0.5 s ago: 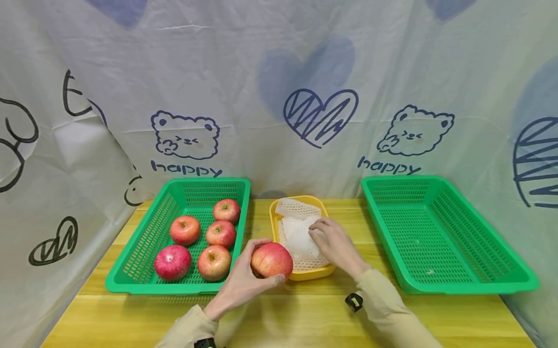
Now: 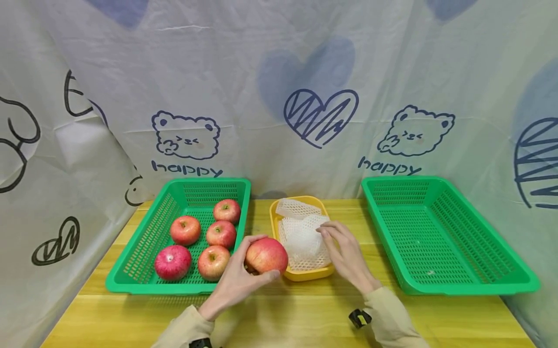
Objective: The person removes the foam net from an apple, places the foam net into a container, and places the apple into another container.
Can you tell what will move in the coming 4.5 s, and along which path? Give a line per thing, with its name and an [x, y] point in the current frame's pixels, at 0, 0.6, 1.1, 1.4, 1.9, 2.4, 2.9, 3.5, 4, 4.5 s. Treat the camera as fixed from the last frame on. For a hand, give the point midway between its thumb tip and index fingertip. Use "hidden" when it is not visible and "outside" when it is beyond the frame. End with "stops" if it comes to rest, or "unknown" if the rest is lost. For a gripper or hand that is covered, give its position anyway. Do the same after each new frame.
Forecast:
red-yellow apple: [267, 257] [252, 247] [231, 232] [216, 221] [198, 206] [185, 194] [182, 188] [186, 193] [191, 199] hidden
left hand: [272, 249] [258, 237] [231, 223] [215, 213] [204, 197] [196, 187] [186, 184] [190, 188] [195, 195] unknown
right hand: [316, 229] [331, 241] [336, 249] [338, 250] [339, 253] [339, 255] [339, 257] stops

